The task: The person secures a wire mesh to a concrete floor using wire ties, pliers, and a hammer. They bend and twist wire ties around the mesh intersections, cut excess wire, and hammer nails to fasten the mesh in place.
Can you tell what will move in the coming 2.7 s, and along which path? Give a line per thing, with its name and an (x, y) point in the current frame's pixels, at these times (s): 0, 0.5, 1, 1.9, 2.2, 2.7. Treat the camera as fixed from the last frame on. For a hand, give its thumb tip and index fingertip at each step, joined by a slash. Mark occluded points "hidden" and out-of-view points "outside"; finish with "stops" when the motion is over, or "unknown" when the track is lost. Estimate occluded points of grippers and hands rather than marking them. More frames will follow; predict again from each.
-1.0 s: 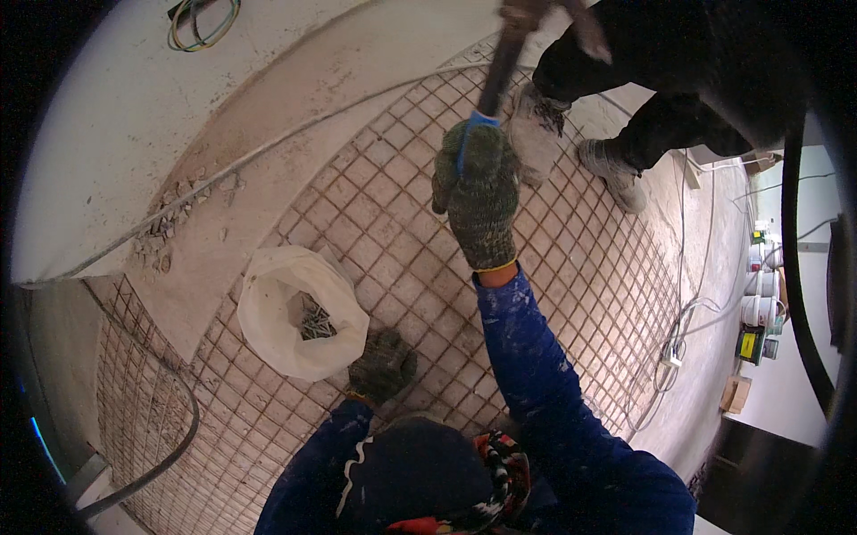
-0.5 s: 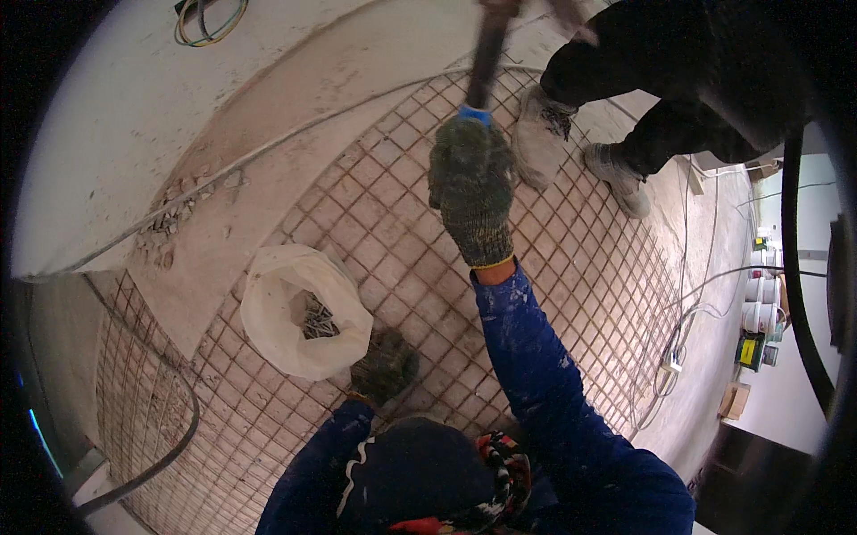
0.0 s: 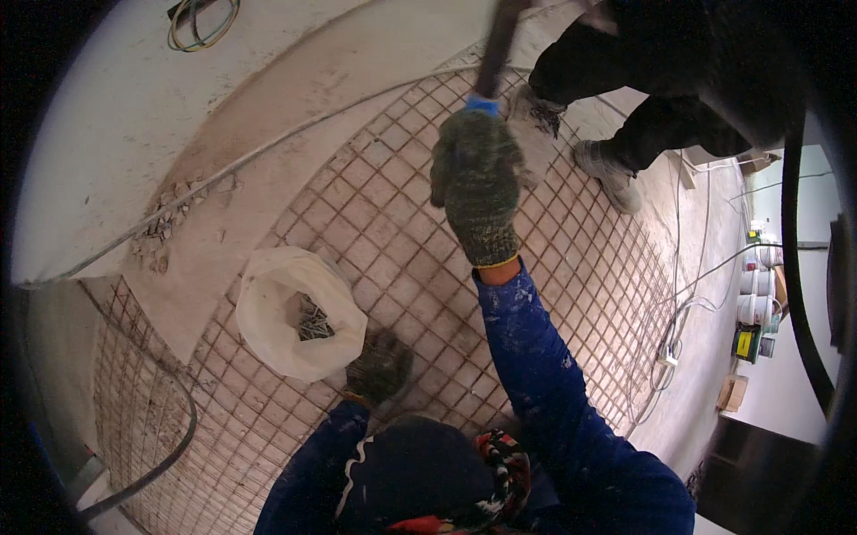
claw hammer with blue grip: (491, 67) (472, 78) (475, 61) (434, 141) (445, 126) (440, 222)
right hand: (436, 172)/(442, 147) (434, 175)/(437, 145) (443, 165)/(449, 128) (438, 199)/(428, 170) (426, 185)/(422, 158) (442, 277)/(437, 253)

